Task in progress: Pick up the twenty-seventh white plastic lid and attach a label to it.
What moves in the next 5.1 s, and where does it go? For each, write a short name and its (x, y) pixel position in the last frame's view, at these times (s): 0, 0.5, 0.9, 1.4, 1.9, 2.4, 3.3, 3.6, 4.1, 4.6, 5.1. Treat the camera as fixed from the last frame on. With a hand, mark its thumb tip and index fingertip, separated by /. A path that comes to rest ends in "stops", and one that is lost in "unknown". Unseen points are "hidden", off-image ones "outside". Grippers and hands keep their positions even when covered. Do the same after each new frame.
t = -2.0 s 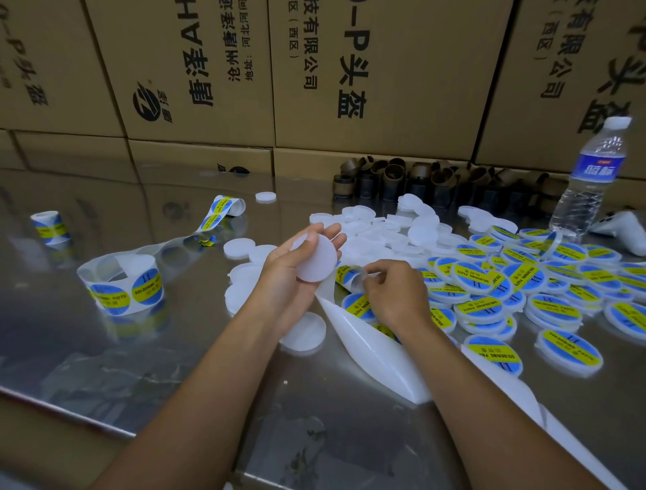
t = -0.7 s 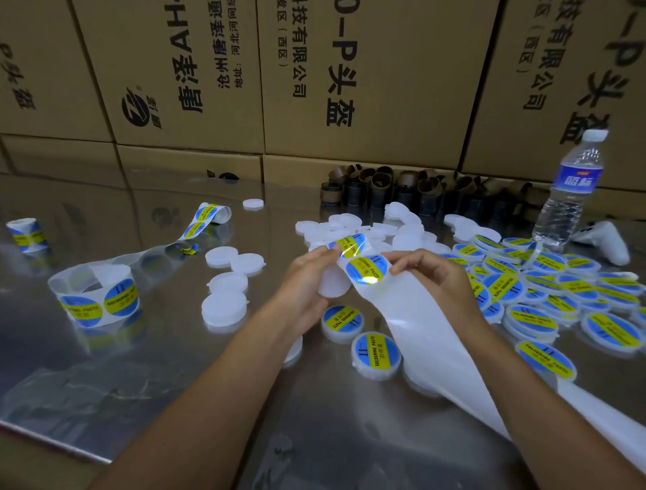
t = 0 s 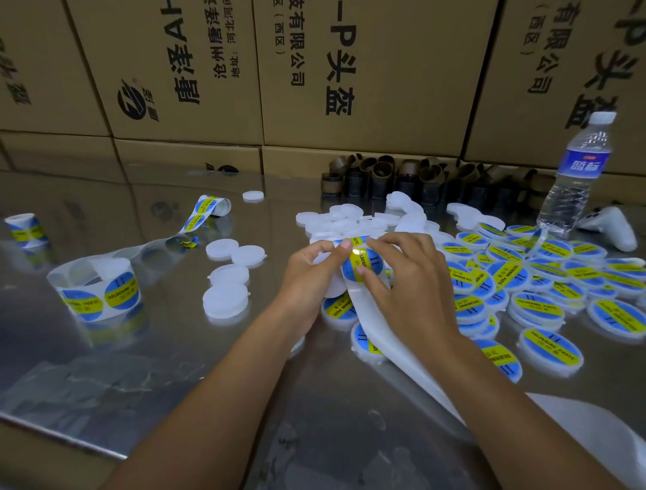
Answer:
white plastic lid: (332, 277) (328, 279) (328, 279) (321, 276) (315, 263) (314, 261) (341, 270) (343, 270) (347, 272) (348, 273) (352, 276)
round blue and yellow label: (360, 263) (359, 268) (363, 273) (361, 278) (405, 250) (396, 240) (344, 268) (344, 270) (347, 272) (348, 273) (352, 276)
round blue and yellow label: hidden hidden hidden (357, 251) (357, 257) (352, 263) stops
left hand: (352, 241)/(348, 259) (346, 243)/(349, 258) (348, 249)/(350, 256) (343, 246)/(340, 258) (346, 249)/(338, 259) (306, 218)/(319, 233) (314, 217)/(357, 242) (317, 219)/(358, 243) (360, 248)/(368, 243) (363, 256)/(369, 243) (360, 248)/(375, 242)
right hand: (363, 266)/(372, 244) (367, 271)/(373, 255) (371, 272)/(372, 261) (376, 272)/(373, 270) (420, 252)/(419, 252) (410, 250)/(409, 245) (350, 267)/(358, 269) (352, 266)/(362, 272) (354, 267)/(359, 270) (357, 266)/(362, 271) (355, 266)/(371, 275)

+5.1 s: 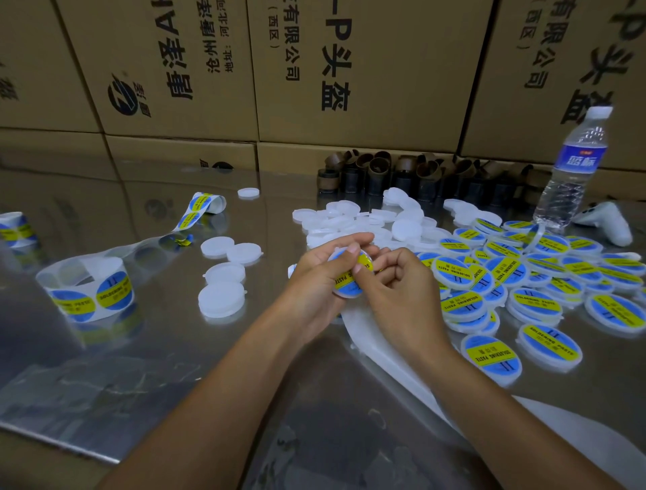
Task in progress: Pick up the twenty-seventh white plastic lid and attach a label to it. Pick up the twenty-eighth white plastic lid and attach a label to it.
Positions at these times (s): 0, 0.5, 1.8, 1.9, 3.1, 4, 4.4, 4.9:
white plastic lid: (350, 273) (350, 273) (359, 256) (357, 256) (437, 260) (438, 271) stops
white plastic lid: (221, 297) (221, 297) (221, 297) (221, 297) (221, 297) (221, 297) (227, 290) (266, 269)
round blue and yellow label: (350, 273) (350, 273) (359, 256) (357, 256) (437, 260) (438, 271) stops
left hand: (358, 245)/(374, 239) (354, 241)/(373, 237) (364, 256)/(366, 245) (362, 255)/(365, 243) (347, 259)/(351, 244) (296, 261)/(308, 246) (242, 293)/(242, 276) (284, 275)/(281, 241)
right hand: (353, 263)/(370, 272) (359, 255)/(356, 272) (370, 253)/(374, 245) (367, 256)/(370, 243) (451, 254)/(451, 235) (434, 261)/(434, 242) (427, 263)/(425, 246) (410, 260)/(403, 247)

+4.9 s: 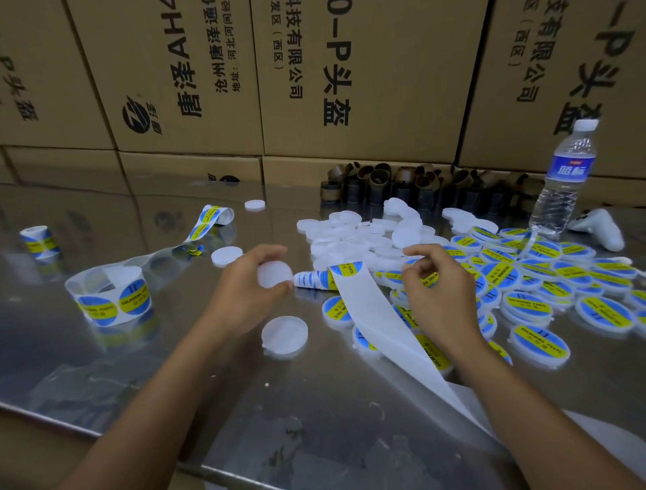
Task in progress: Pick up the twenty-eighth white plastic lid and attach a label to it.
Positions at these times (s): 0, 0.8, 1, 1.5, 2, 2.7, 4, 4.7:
white plastic lid: (274, 275) (359, 258) (354, 262) (327, 268) (319, 273) (339, 288) stops
label strip with white backing: (382, 325) (382, 325) (382, 325) (382, 325) (386, 324) (394, 318) (382, 336) (380, 335)
round blue and yellow label: (346, 269) (346, 269) (346, 269) (346, 269) (365, 267) (362, 256) (366, 274) (366, 278)
left hand: (290, 281)/(287, 250) (356, 248)/(368, 232) (355, 245)/(366, 231) (330, 251)/(336, 239) (325, 254)/(329, 246) (342, 249)/(361, 258) (352, 250)/(360, 267) (354, 252)/(363, 270)
right hand: (406, 266)/(400, 253) (366, 263)/(373, 255) (359, 270)/(371, 269) (366, 281)/(369, 260) (387, 266)/(384, 247) (386, 267)/(378, 250) (367, 275)/(370, 247) (367, 278)/(364, 262)

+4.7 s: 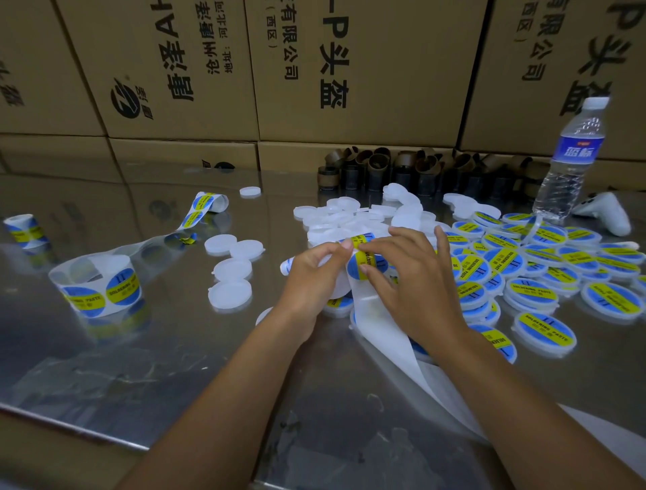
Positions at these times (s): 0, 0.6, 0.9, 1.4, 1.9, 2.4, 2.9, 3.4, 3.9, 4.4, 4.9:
white plastic lid: (336, 279) (329, 274) (326, 272) (318, 265) (319, 252) (339, 255) (344, 258) (348, 260) (351, 262) stops
round blue and yellow label: (364, 265) (361, 270) (366, 268) (402, 242) (380, 227) (344, 262) (349, 259) (348, 260) (351, 262) stops
left hand: (352, 238)/(361, 257) (349, 242)/(350, 253) (343, 239)/(345, 250) (340, 236)/(340, 249) (298, 215)/(324, 225) (302, 218)/(351, 226) (312, 220)/(356, 232) (318, 219)/(363, 234) (361, 256)/(370, 235) (363, 254)/(373, 229) (356, 243)/(369, 241)
right hand: (365, 265)/(362, 249) (372, 262)/(367, 260) (385, 262)/(375, 260) (417, 238)/(413, 243) (388, 235)/(390, 230) (347, 257)/(354, 262) (355, 250)/(361, 255) (355, 251)/(360, 252) (359, 252)/(365, 256) (359, 251)/(367, 256) (363, 247)/(370, 257)

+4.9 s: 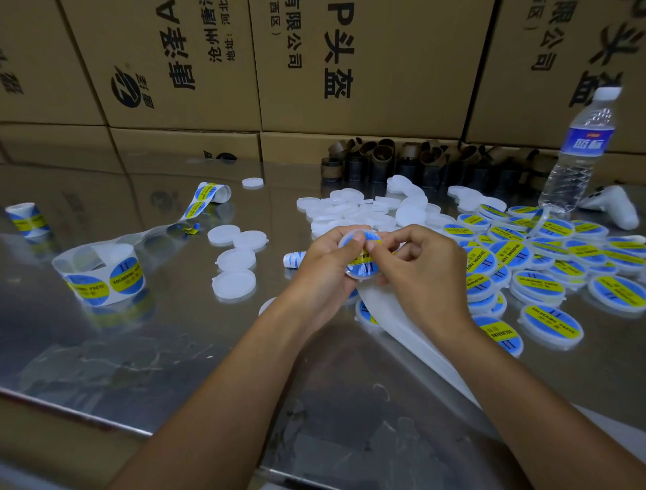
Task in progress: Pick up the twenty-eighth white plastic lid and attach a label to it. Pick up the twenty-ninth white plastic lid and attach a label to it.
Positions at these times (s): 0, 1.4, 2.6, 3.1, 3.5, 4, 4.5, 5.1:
white plastic lid: (361, 254) (352, 250) (362, 241) (386, 227) (430, 252) (424, 253) (424, 253) hidden
white plastic lid: (234, 284) (234, 284) (234, 284) (234, 284) (234, 284) (234, 284) (240, 274) (350, 244)
round blue and yellow label: (361, 254) (352, 250) (362, 241) (386, 227) (430, 252) (424, 253) (424, 253) hidden
left hand: (362, 233)/(375, 232) (353, 221)/(365, 229) (355, 228)/(375, 230) (340, 217)/(364, 227) (337, 226)/(355, 230) (313, 227)/(328, 227) (245, 277)/(252, 274) (332, 225)/(346, 220)
right hand: (369, 237)/(377, 248) (359, 241)/(373, 230) (380, 235)/(376, 227) (399, 226)/(398, 211) (447, 244)/(453, 234) (434, 246)/(435, 228) (425, 243)/(425, 228) (359, 250)/(357, 228)

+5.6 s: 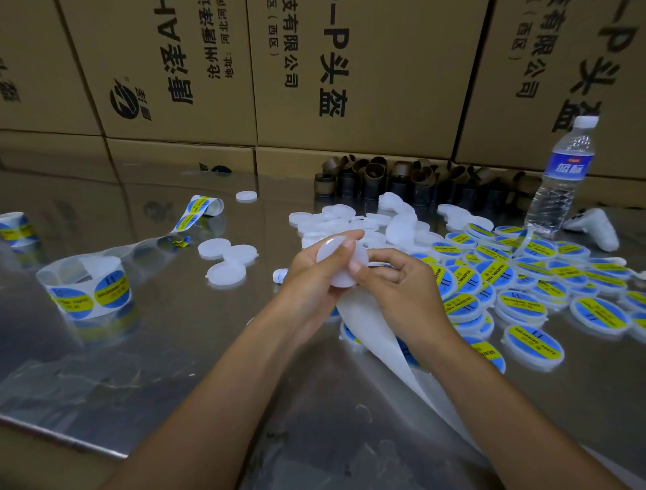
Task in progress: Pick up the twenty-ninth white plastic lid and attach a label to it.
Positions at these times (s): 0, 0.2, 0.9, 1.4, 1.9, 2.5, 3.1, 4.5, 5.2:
white plastic lid: (342, 261) (332, 263) (301, 271) (332, 292) (317, 273) (318, 271) (326, 277) (310, 275) (301, 267)
label strip with white backing: (371, 325) (371, 325) (374, 320) (386, 307) (385, 320) (372, 326) (367, 322) (367, 331) (376, 314)
round blue and yellow label: hidden hidden hidden (365, 236) (345, 246) (356, 262) (361, 269) (350, 284) (374, 255)
left hand: (352, 237)/(364, 233) (337, 240)/(350, 235) (310, 246)/(316, 241) (336, 247)/(363, 266) (328, 243)/(341, 239) (341, 257)/(348, 247) (353, 263)/(366, 261) (340, 254)/(338, 263) (333, 250)/(331, 259)
right hand: (350, 260)/(352, 257) (366, 251)/(363, 255) (371, 265)/(373, 241) (377, 248)/(381, 229) (372, 275)/(371, 270) (370, 261)/(369, 242) (361, 269)/(365, 248) (361, 271)/(359, 270) (386, 255)/(384, 257)

